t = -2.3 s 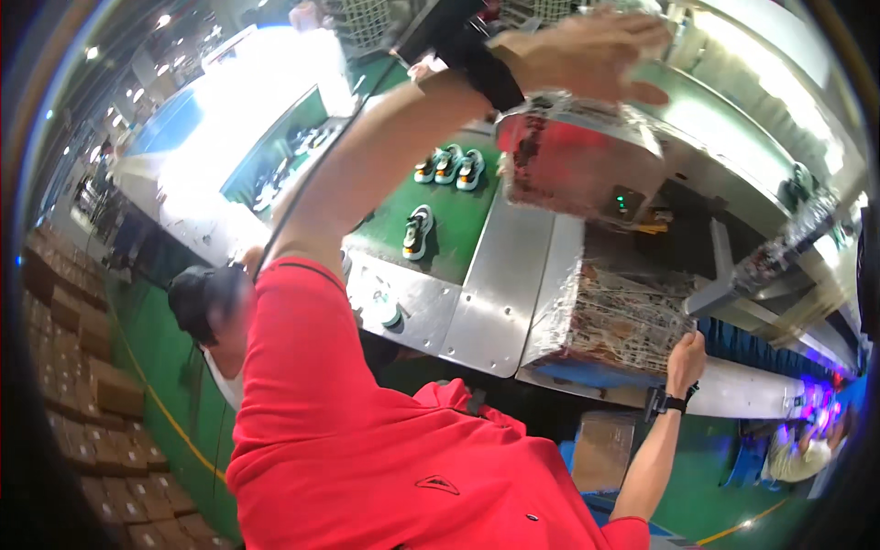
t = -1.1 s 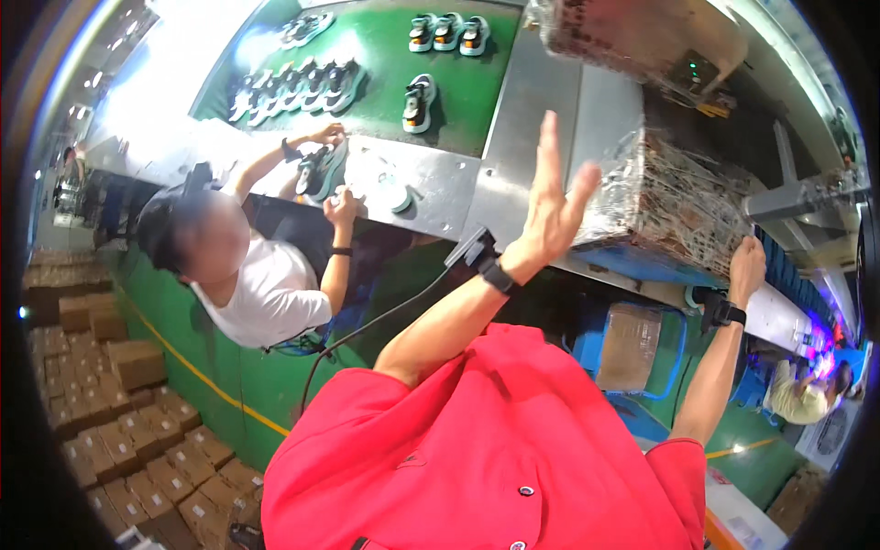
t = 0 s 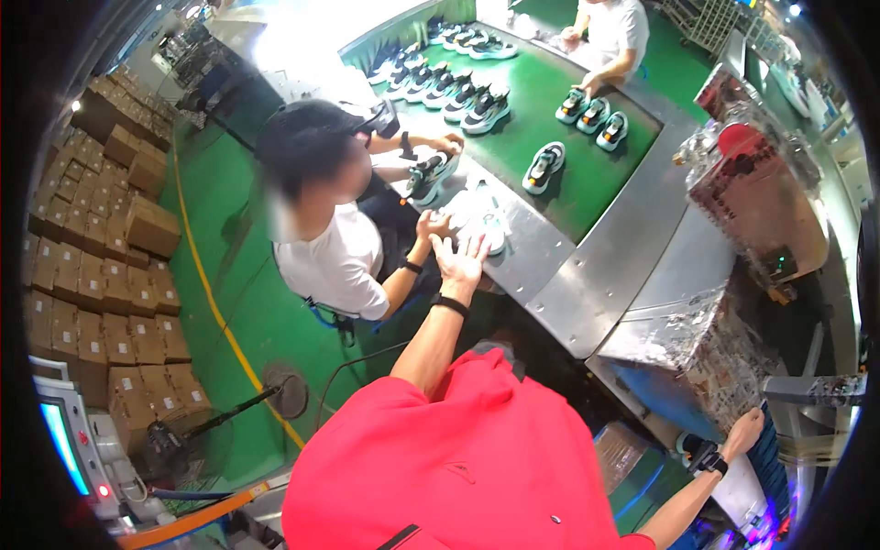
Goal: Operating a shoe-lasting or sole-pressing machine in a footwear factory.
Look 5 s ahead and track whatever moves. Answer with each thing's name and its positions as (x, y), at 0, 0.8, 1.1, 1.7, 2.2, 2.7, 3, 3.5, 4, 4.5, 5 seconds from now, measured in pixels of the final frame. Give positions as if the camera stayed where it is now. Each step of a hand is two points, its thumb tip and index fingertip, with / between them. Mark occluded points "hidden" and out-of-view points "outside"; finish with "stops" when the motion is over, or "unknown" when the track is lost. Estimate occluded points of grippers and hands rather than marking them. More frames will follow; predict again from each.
left hand: (429, 234)/(448, 237) (655, 393)/(677, 342) (654, 406)/(684, 357) (641, 374)/(674, 349) (718, 179)/(726, 144) (667, 248)/(683, 212) (641, 332)/(654, 309) (658, 382)/(678, 338) (667, 375)/(689, 326) (702, 365)/(723, 343) (690, 374)/(707, 364)
right hand: (758, 408)/(756, 410) (759, 408)/(757, 409) (757, 408)/(757, 409) (751, 424)/(754, 426) (743, 421)/(746, 423) (747, 424)/(749, 426) (749, 432)/(752, 433) (746, 419)/(750, 419) (751, 420)/(758, 416) unknown

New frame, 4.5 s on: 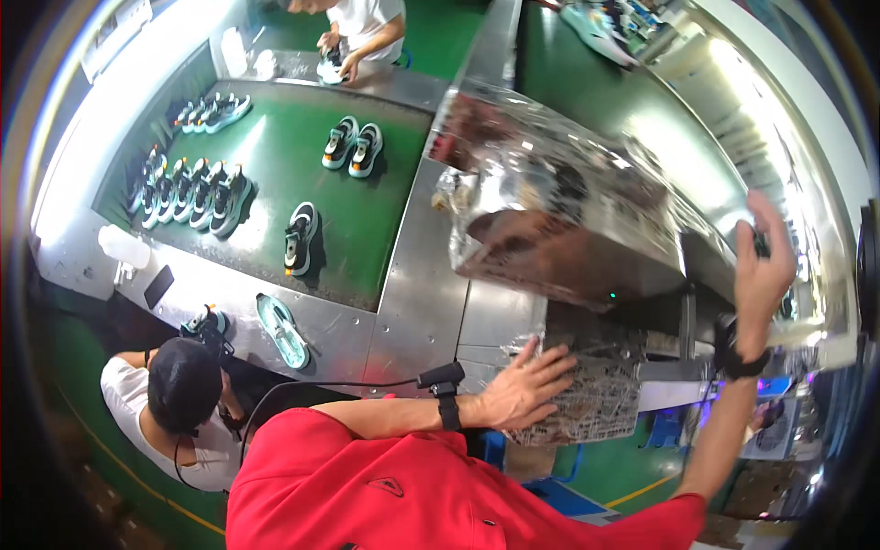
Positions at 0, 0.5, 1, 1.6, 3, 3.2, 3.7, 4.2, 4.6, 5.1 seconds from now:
black and mint sneaker: hidden hidden hidden (678, 374) (600, 384) (598, 384) (606, 386) (608, 383) (599, 382) outside
left hand: (552, 406)/(569, 375) (541, 424)/(557, 403) (537, 428)/(556, 412) (447, 377)/(431, 335) (536, 463)/(565, 427) (535, 465)/(565, 436) (518, 438)/(532, 381) (498, 442)/(505, 381) (467, 466)/(485, 429) (498, 528)/(509, 519)
right hand: (746, 221)/(755, 199) (644, 57)/(656, 53) (667, 67)/(686, 71) (685, 414)/(709, 393) (639, 395)/(648, 377) (611, 407)/(629, 383) (617, 411)/(639, 382) (617, 408)/(637, 382) (603, 406)/(630, 381) outside

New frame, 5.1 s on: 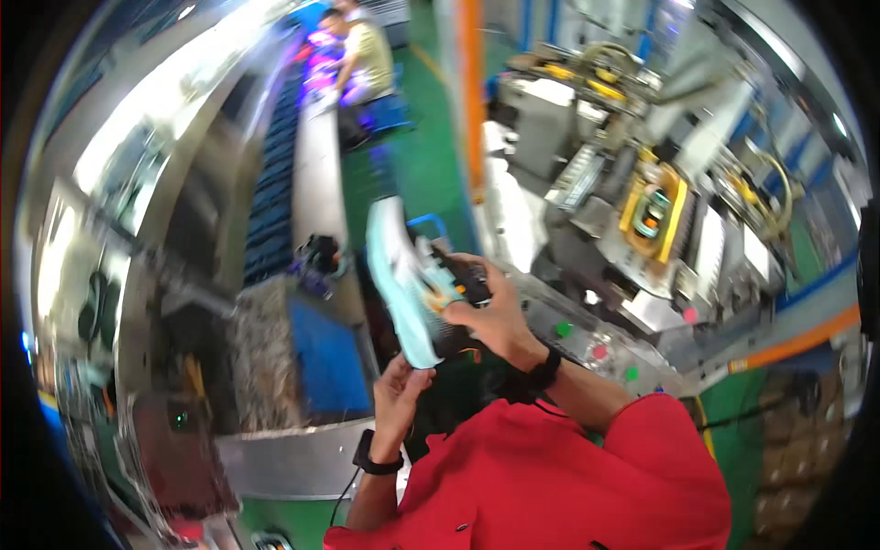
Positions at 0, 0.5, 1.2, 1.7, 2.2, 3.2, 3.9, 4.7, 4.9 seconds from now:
black and mint sneaker: (417, 282) (731, 285) (696, 223) (644, 186) hidden hidden hidden hidden hidden
black and mint sneaker: (652, 214) (652, 214) (652, 240) (449, 311) (449, 427) (338, 549) (332, 547) outside outside
black and mint sneaker: hidden hidden hidden hidden hidden (98, 354) (92, 355) (256, 345) (400, 317)
left hand: (427, 371)/(423, 350) (660, 226)/(641, 213) (643, 244)/(636, 242) (459, 338)/(441, 327) (458, 437)/(454, 437) (354, 542)/outside (348, 544)/outside (256, 445)/(244, 370) (360, 364)/(384, 320)
right hand: (446, 310)/(450, 262) (738, 306)/(746, 294) (704, 214)/(711, 219) (637, 202)/(647, 196) (548, 305)/(544, 303) (82, 340)/(80, 325) (94, 361)/(78, 369) (227, 333)/(210, 245) (393, 249)/(390, 204)

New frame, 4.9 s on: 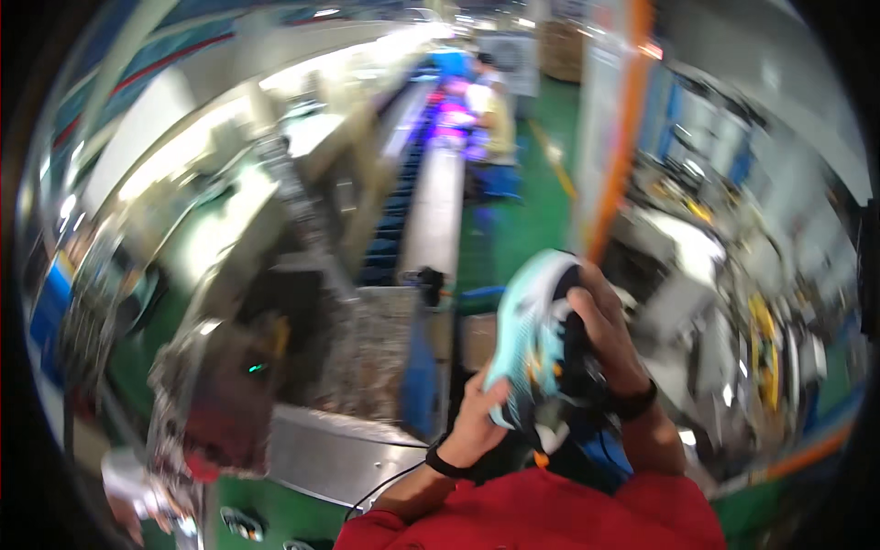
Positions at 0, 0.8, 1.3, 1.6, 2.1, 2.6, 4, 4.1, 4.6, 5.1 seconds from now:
black and mint sneaker: (543, 351) (770, 432) (774, 361) (722, 329) (731, 327) hidden hidden hidden hidden hidden
black and mint sneaker: hidden (735, 326) (736, 345) (655, 360) (564, 437) (379, 521) (314, 537) stops
black and mint sneaker: hidden hidden hidden hidden hidden hidden hidden hidden (233, 256) (628, 377)
left hand: (501, 380)/(519, 353) (738, 348)/(721, 325) (729, 346)/(724, 348) (644, 379)/(633, 367) (560, 449)/(551, 448) (388, 518)/(386, 521) (330, 532)/(322, 546) (328, 534)/(322, 547) (339, 479)/(344, 467) (604, 383)/(626, 381)
right hand: (573, 294)/(564, 262) (772, 446)/(782, 440) (783, 356)/(788, 362) (726, 324)/(738, 323) (634, 393)/(632, 387) (606, 346)/(605, 340) unknown

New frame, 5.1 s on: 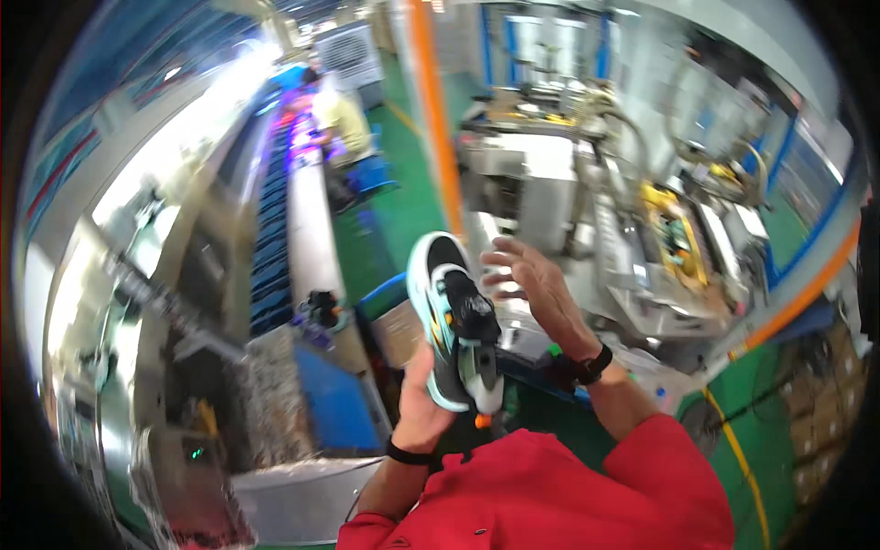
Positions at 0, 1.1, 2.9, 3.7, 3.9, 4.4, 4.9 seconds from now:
black and mint sneaker: (455, 323) (718, 253) hidden hidden hidden hidden hidden
black and mint sneaker: (674, 234) (649, 225) outside outside stops
black and mint sneaker: hidden hidden (109, 406) (99, 409) (141, 416) (450, 344) (711, 314)
left hand: (423, 344)/(460, 327) (638, 240)/(637, 242) outside outside (306, 524)/(313, 506) (416, 375)/(443, 339) (696, 296)/(681, 280)
right hand: (515, 262)/(495, 246) (724, 240)/(730, 240) (172, 304)/(168, 295) (112, 385)/(80, 388) (149, 385)/(100, 366) (502, 372)/(485, 297) (715, 333)/(725, 316)

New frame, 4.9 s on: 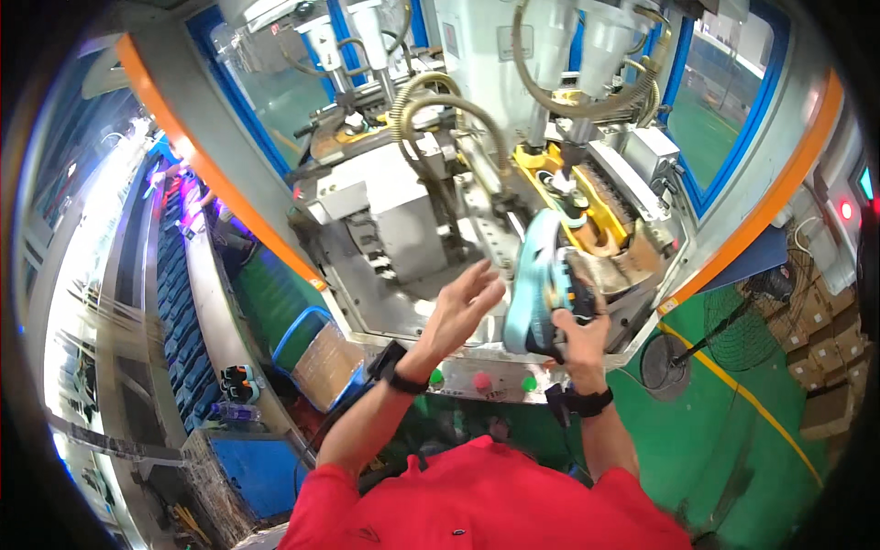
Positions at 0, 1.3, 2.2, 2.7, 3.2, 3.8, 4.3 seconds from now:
black and mint sneaker: (547, 286) (482, 199) hidden hidden hidden hidden hidden
black and mint sneaker: (565, 197) (293, 357) (326, 549) outside outside hidden hidden
left hand: (496, 286)/(486, 263) (303, 406)/(308, 391) (340, 544)/(344, 543) outside outside outside/(257, 548) (213, 488)/(226, 457)
right hand: (553, 314)/(570, 281) (475, 191)/(497, 181) (340, 332)/(335, 323) (112, 500)/(107, 497) unknown

